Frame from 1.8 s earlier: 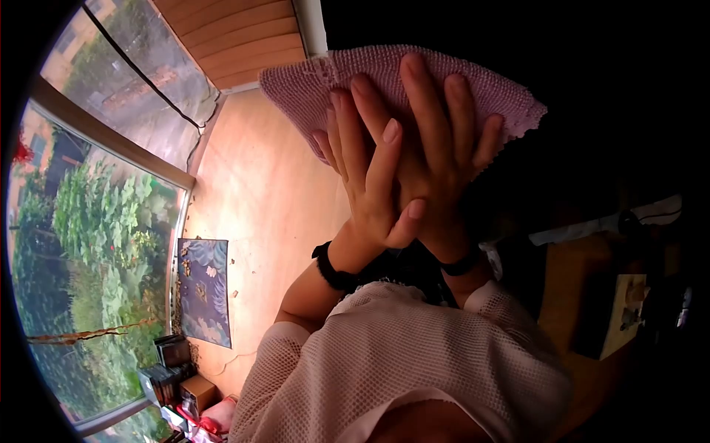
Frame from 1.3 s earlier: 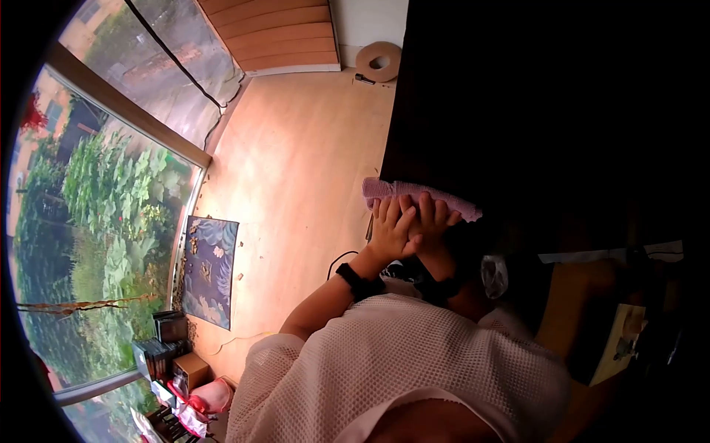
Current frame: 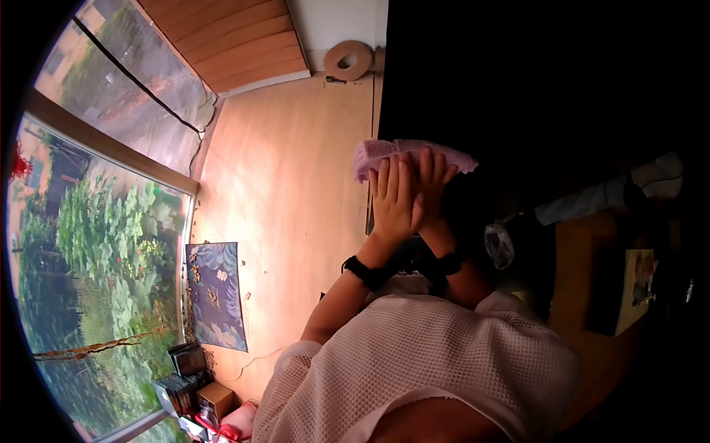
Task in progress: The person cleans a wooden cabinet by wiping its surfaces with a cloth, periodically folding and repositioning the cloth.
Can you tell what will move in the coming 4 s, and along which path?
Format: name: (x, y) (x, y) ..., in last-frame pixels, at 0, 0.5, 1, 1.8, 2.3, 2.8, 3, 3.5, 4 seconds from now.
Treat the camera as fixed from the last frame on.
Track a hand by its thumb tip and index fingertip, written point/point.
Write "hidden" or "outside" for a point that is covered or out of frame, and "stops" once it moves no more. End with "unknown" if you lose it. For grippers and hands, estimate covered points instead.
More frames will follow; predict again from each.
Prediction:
pink cleaning cloth: (412, 157) (422, 161) (438, 163) (599, 102) (521, 177) (519, 203) (472, 257) outside outside
left hand: (421, 196)/(397, 162) (437, 197)/(404, 164) (456, 197)/(427, 167) (604, 168)/(614, 117) (538, 215)/(546, 190) (517, 210)/(524, 194) (491, 270)/(494, 265) outside outside
right hand: (390, 178)/(398, 153) (411, 186)/(407, 157) (434, 184)/(428, 159) (589, 104)/(616, 73) (523, 195)/(527, 181) (543, 200)/(546, 193) (507, 232)/(504, 228) outside outside

